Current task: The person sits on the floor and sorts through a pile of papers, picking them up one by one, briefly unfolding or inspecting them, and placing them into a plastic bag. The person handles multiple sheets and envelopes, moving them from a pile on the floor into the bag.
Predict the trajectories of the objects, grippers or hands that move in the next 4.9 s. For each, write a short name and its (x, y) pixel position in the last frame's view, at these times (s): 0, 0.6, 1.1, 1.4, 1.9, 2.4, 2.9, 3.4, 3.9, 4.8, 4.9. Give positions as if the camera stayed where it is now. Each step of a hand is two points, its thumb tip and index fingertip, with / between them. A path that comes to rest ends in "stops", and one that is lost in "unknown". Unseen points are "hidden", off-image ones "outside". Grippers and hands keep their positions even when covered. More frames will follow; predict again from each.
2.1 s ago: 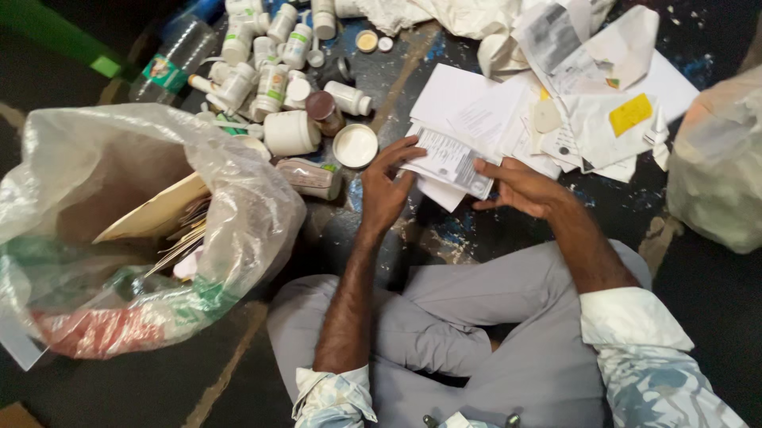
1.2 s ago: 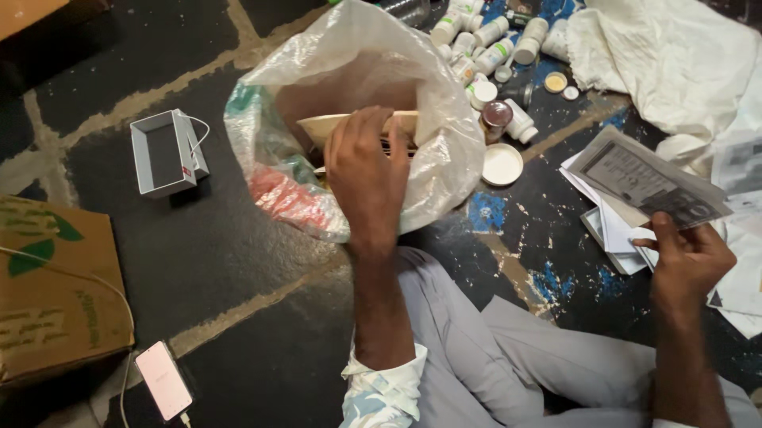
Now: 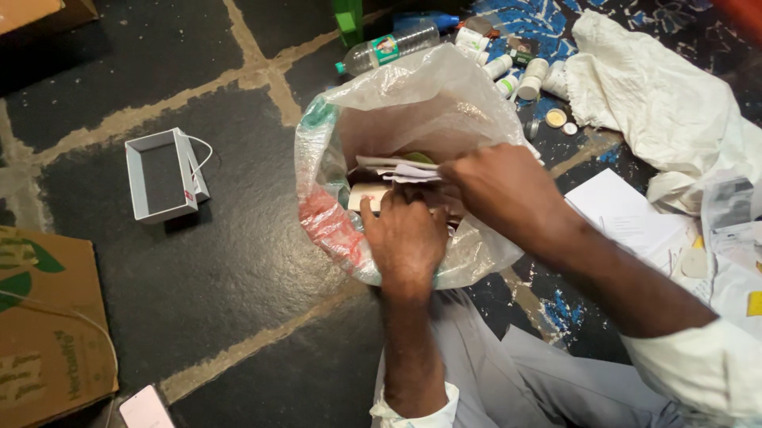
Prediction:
small folded printed papers: (411, 172) (403, 145) (421, 148) stops
small yellow card with printed back: (755, 303) (755, 303) (755, 303) (755, 303) (749, 301) (690, 256) (624, 245) (628, 232) (473, 166) hidden hidden
clear plastic bag with red and green print: (411, 166) (381, 158) (458, 166) (423, 162) stops
bunch of brown cardboard pieces: (381, 197) (373, 186) (434, 184) (421, 179) stops
left hand: (445, 213)/(421, 212) (434, 203)/(421, 181) (567, 200)/(569, 177) (666, 244)/(684, 229) (622, 254)/(629, 241) (645, 255)/(648, 237) (635, 243)/(628, 227) (605, 206)/(607, 206) (582, 216)/(588, 200) (590, 210)/(591, 203) (588, 213)/(587, 205)
right hand: (463, 187)/(461, 184) (424, 169)/(425, 166) (641, 253)/(644, 239) (719, 282)/(729, 273) (738, 298)/outside (749, 277)/(729, 273) (682, 264)/(662, 257) (676, 252)/(669, 248) (531, 187)/(531, 166) (652, 271)/(657, 264) (673, 281)/(678, 273)

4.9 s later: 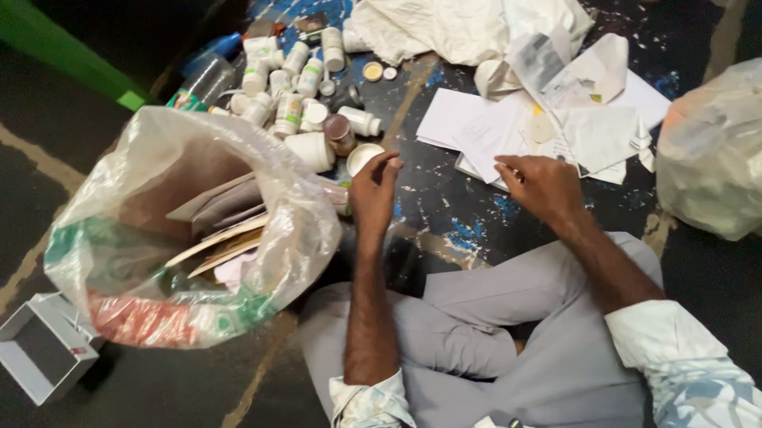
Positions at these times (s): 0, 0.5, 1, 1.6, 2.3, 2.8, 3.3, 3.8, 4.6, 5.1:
small rounded cream paper piece: (543, 128) (543, 128) (543, 128) (538, 125) (421, 119) (329, 162) (220, 213) (220, 213) hidden hidden
left hand: (394, 163)/(394, 154) (402, 165)/(400, 158) (406, 165)/(401, 158) (409, 166)/(404, 159) (392, 149)/(384, 137) (403, 146)/(388, 129) (404, 146)/(392, 133) (397, 163)/(383, 155) (429, 183)/(412, 155) (425, 177)/(411, 150)
right hand: (499, 170)/(500, 160) (576, 141)/(585, 130) (531, 142)/(561, 111) (533, 131)/(536, 130) (433, 118)/(429, 110) (197, 194)/(178, 197) (235, 183)/(226, 170) (374, 178)/(360, 155) (563, 131)/(598, 103) (567, 131)/(599, 103)

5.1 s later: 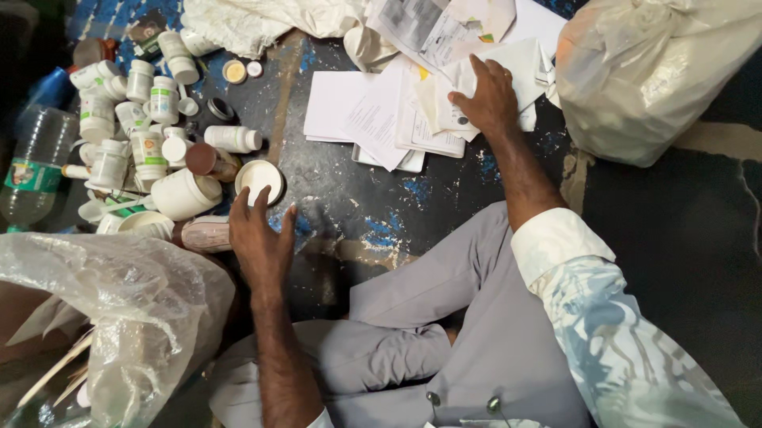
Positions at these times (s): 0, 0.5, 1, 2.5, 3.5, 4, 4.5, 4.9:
large folded white document with seal: (488, 87) (488, 88) (490, 87) (383, 185) (373, 209) (372, 207) (345, 198) (308, 198)
left hand: (293, 211)/(265, 189) (298, 210)/(275, 188) (301, 210)/(276, 189) (385, 256)/(326, 179) (398, 255)/(344, 182) (371, 234)/(341, 190) (290, 210)/(296, 208) (220, 219)/(233, 218)
right hand: (451, 99)/(477, 57) (450, 97)/(472, 56) (453, 100)/(467, 66) (402, 141)/(405, 132) (377, 184)/(374, 173) (378, 187)/(376, 176) (387, 141)/(380, 159) (382, 154)/(390, 155)

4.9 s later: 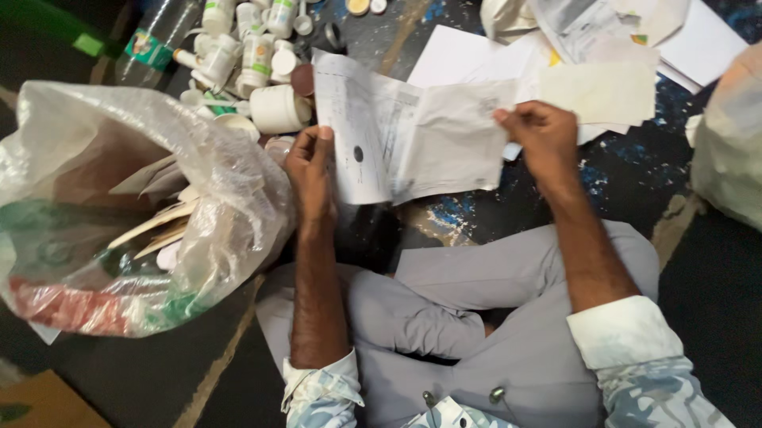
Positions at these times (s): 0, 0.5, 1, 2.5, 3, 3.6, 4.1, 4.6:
large folded white document with seal: (411, 137) (427, 116) (443, 153) (435, 130) (423, 129) (403, 127) (423, 136) (372, 96)
left hand: (325, 130)/(335, 134) (291, 129)/(304, 132) (416, 164)/(416, 166) (370, 140)/(374, 127) (360, 140)/(374, 130) (355, 138)/(365, 122) (392, 139)/(357, 115) (325, 135)/(334, 113)
right hand: (497, 116)/(503, 120) (571, 84)/(578, 85) (477, 124)/(482, 132) (497, 107)/(487, 113) (493, 102)/(461, 113) (429, 179)/(440, 120) (451, 141)/(454, 129) (455, 139)/(433, 106)

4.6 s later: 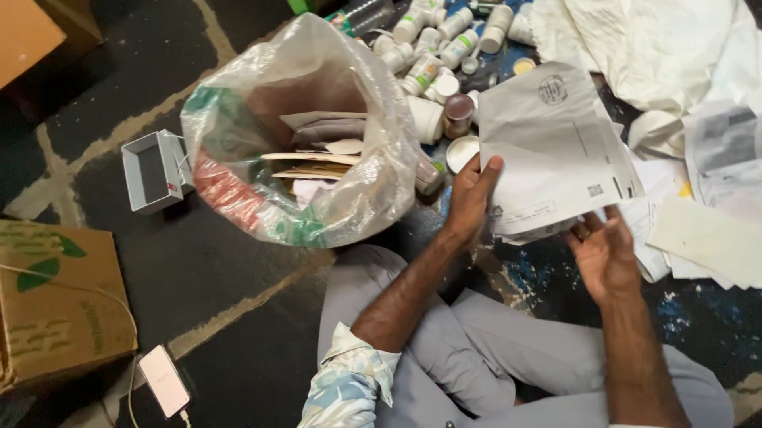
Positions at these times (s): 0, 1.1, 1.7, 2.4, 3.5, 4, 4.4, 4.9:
large folded white document with seal: (554, 152) (607, 194) (524, 237) (567, 206) (494, 194) (480, 207) (471, 234) (364, 241)
clear plastic bag with red and green print: (304, 137) (304, 137) (304, 137) (304, 137) (337, 164) (326, 174) (358, 158) (358, 147)
bunch of brown cardboard pieces: (310, 164) (310, 164) (310, 164) (310, 164) (310, 164) (320, 162) (348, 137) (344, 137)
left hand: (496, 162)/(508, 149) (404, 238)/(369, 207) (524, 262)/(510, 226) (465, 279)/(455, 255) (386, 239)/(379, 243) (391, 238)/(342, 180) (388, 242)/(326, 165) (337, 208)/(342, 198)
right hand: (612, 222)/(596, 186) (614, 244)/(644, 228) (563, 268)/(564, 239) (579, 256)/(604, 225) (529, 246)/(550, 228) (529, 253)/(534, 243) (536, 267)/(535, 245) (451, 220)/(394, 213)

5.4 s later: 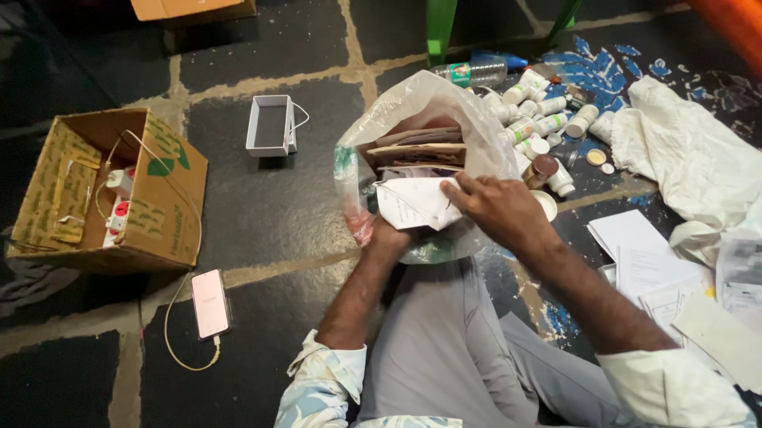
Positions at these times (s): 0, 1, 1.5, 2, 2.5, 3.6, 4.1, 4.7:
large folded white document with seal: (419, 202) (457, 208) (429, 191) (421, 194) (447, 172) (422, 195) (443, 181) (451, 170)
bunch of brown cardboard pieces: (417, 152) (418, 136) (422, 147) (425, 147) (423, 140) (422, 155) (433, 148) (446, 140)
left hand: (428, 212)/(423, 188) (423, 227)/(415, 193) (449, 204)/(450, 181) (444, 211)/(440, 194) (438, 212)/(431, 192) (447, 206)/(444, 188) (436, 224)/(418, 217) (431, 229)/(418, 222)
right hand: (472, 201)/(447, 181) (524, 214)/(490, 194) (481, 194)/(456, 182) (467, 197)/(449, 182) (505, 191)/(480, 168) (464, 209)/(438, 187) (485, 209)/(469, 173) (497, 201)/(481, 169)

